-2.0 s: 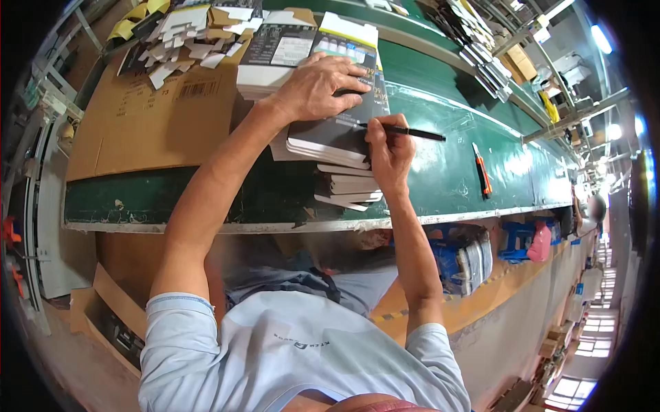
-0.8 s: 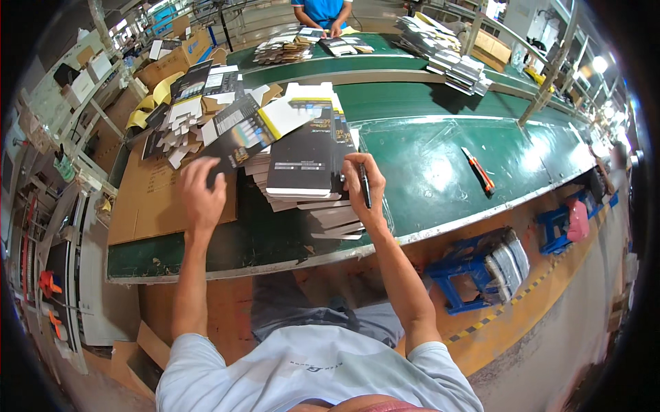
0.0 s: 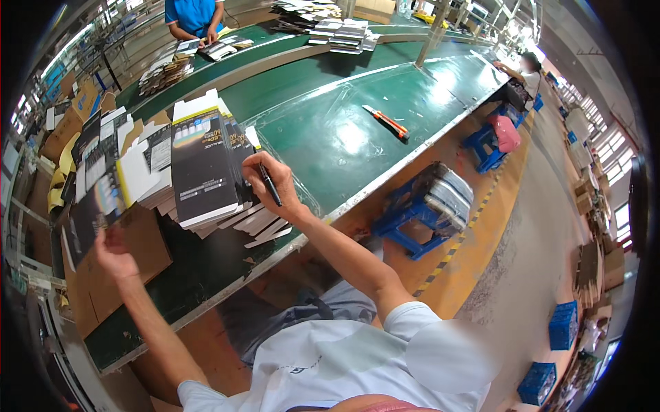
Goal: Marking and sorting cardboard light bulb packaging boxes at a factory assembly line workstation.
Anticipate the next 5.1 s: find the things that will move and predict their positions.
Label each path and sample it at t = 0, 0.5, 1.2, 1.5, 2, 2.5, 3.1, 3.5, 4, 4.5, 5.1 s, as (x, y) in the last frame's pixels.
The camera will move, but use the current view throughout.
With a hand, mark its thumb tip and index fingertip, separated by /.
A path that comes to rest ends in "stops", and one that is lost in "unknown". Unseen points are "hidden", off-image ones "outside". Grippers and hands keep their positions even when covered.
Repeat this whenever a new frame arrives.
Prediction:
black marker pen: (269, 183) (285, 179) (278, 170) (264, 159) (259, 154) (259, 154) (261, 158) (258, 159) (258, 157) (275, 160) (284, 161)
flat black light bulb box: (100, 198) (97, 214) (82, 155) stops
left hand: (100, 232)/(104, 227) (109, 253)/(100, 241) (174, 166)/(171, 145) (215, 175)/(217, 161) (216, 173)/(219, 160) (216, 173)/(219, 161) (217, 173)/(220, 161) (217, 174)/(219, 161) (217, 174)/(220, 161) (236, 333)/(245, 328) (379, 382)/(400, 345)
right hand: (248, 174)/(249, 166) (261, 169)/(263, 166) (256, 160)/(254, 153) (240, 167)/(239, 163) (235, 167)/(241, 170) (235, 168)/(241, 170) (236, 170)/(242, 172) (233, 172)/(240, 173) (235, 172)/(242, 174) (247, 151)/(242, 152) (259, 149)/(254, 148)

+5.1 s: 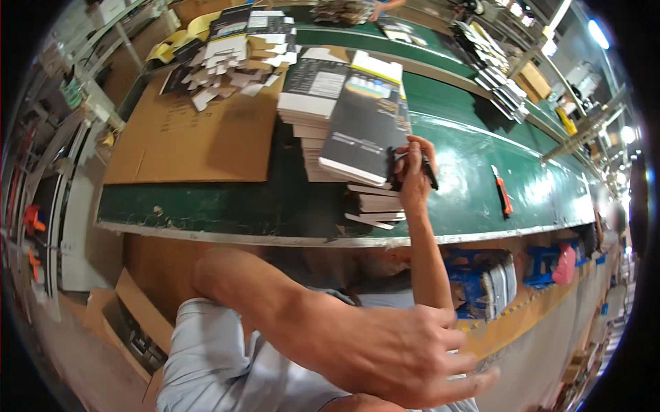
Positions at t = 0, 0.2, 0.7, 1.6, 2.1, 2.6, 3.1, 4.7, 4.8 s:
black marker pen: (427, 168) (415, 162) (408, 170) (403, 170) (408, 172) (409, 171) (412, 176) (412, 147) (412, 147)
flat black light bulb box: (359, 106) (359, 106) (349, 105) (293, 94) (279, 80) (245, 98) (202, 64) (224, 54) (224, 54)
left hand: (434, 399)/(464, 375) (425, 265)/(431, 254) (307, 147)/(300, 141) (223, 106)/(228, 99) (226, 102)/(230, 98) (212, 109)/(216, 111) (206, 98)/(197, 84) (361, 133)/(368, 129) (361, 134)/(368, 129)
right hand: (414, 143)/(408, 138) (399, 139)/(394, 133) (396, 144)/(395, 138) (388, 146)/(387, 140) (392, 149)/(393, 145) (392, 147)/(394, 145) (395, 152)/(398, 150) (384, 145)/(384, 150) (383, 145)/(384, 150)

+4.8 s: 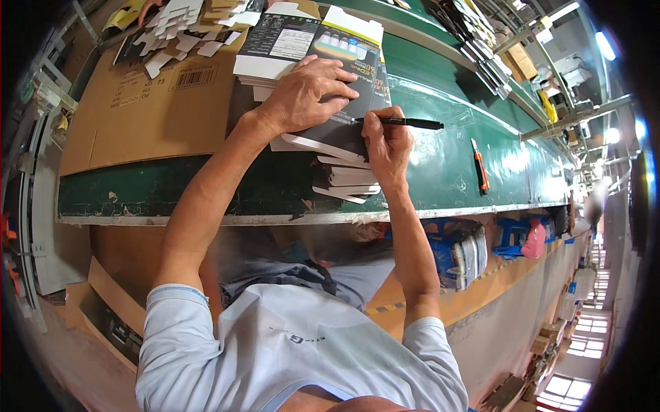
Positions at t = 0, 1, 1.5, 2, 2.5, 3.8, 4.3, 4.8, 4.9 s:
black marker pen: (402, 122) (402, 127) (399, 125) (416, 128) (412, 124) (379, 151) (386, 153) stops
flat black light bulb box: (330, 70) (330, 70) (330, 70) (330, 70) (330, 70) (270, 59) (227, 42) (166, 55) (161, 42)
right hand: (369, 116)/(369, 122) (367, 121)/(368, 124) (363, 122)/(365, 124) (393, 115)/(388, 119) (385, 113)/(379, 116) (366, 120)/(368, 114) (372, 123)/(372, 120) stops

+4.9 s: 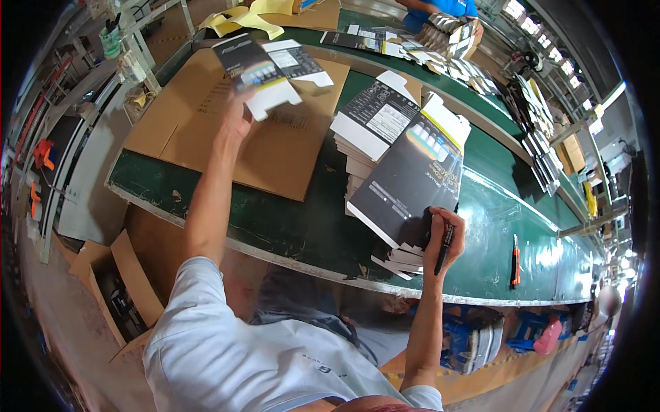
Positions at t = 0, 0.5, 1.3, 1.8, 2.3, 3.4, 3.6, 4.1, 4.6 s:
black marker pen: (445, 244) (448, 247) (446, 247) (459, 244) (460, 223) (457, 217) (457, 217) stops
flat black light bulb box: (264, 69) (276, 67) (286, 35) (335, 59) stops
left hand: (260, 97)/(256, 86) (252, 92)/(259, 90) (248, 67)/(246, 59) (383, 122)/(391, 110) (422, 170)/(427, 162) unknown
right hand: (439, 216)/(441, 214) (442, 218)/(443, 218) (439, 219)/(441, 216) (462, 216)/(450, 206) (440, 212)/(441, 202) (430, 206)/(431, 208) (431, 206)/(432, 209) (428, 210)/(430, 211) (426, 209)/(427, 211)

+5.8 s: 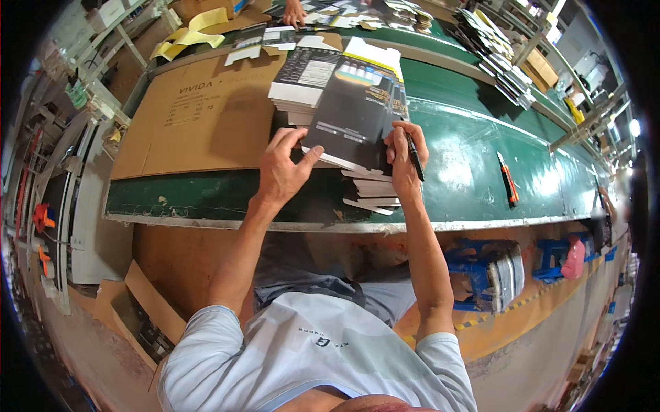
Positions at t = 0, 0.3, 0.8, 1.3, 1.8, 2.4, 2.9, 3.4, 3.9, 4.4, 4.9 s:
black marker pen: (414, 154) (410, 157) (401, 160) (395, 159) (398, 155) (399, 156) (396, 156) (386, 159) stops
flat black light bulb box: (348, 100) (348, 100) (348, 100) (348, 100) (348, 100) (349, 97) (350, 93) (347, 94) (343, 83) (302, 61) (225, 67)
left hand: (322, 150)/(305, 132) (312, 144)/(297, 128) (306, 141)/(298, 129) (304, 134)/(299, 126) (303, 127)/(300, 124) (306, 121)/(298, 122) (354, 162)/(353, 123) (328, 152)/(327, 123) (269, 111)/(258, 100) (213, 67)/(216, 68) (189, 72)/(194, 70)
right hand: (397, 129)/(393, 125) (393, 131)/(390, 128) (386, 134)/(389, 129) (381, 137)/(387, 129) (384, 133)/(389, 128) (385, 133)/(390, 129) (384, 133)/(389, 129) (375, 139)/(382, 130) (372, 137)/(377, 127) (373, 139)/(377, 131) (375, 142)/(378, 134)

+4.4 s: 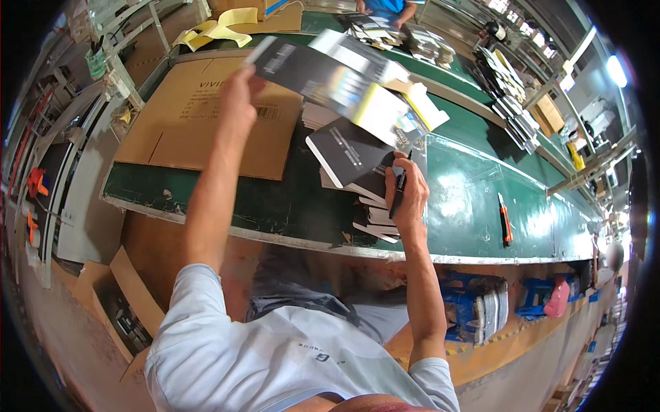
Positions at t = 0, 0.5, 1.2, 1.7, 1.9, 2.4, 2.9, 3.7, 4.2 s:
black marker pen: (400, 186) (400, 188) (407, 193) (411, 182) (425, 188) (424, 166) (429, 158) (427, 159) (425, 162)
flat black light bulb box: (332, 80) (252, 71) (265, 51) (277, 59) stops
flat black light bulb box: (363, 136) (363, 136) (363, 136) (373, 120) (375, 123) (373, 120) stops
left hand: (242, 68)/(245, 70) (214, 68)/(220, 67) (229, 54)/(217, 50) (363, 129)/(369, 116) (369, 136)/(375, 127) (373, 132)/(381, 124) stops
right hand: (391, 169)/(396, 162) (391, 172)/(396, 165) (394, 177)/(400, 171) (396, 165)/(403, 159) (412, 160)/(411, 155) (400, 161)/(401, 154) (403, 155)/(405, 160) (401, 155)/(404, 160) (398, 159)/(401, 163)

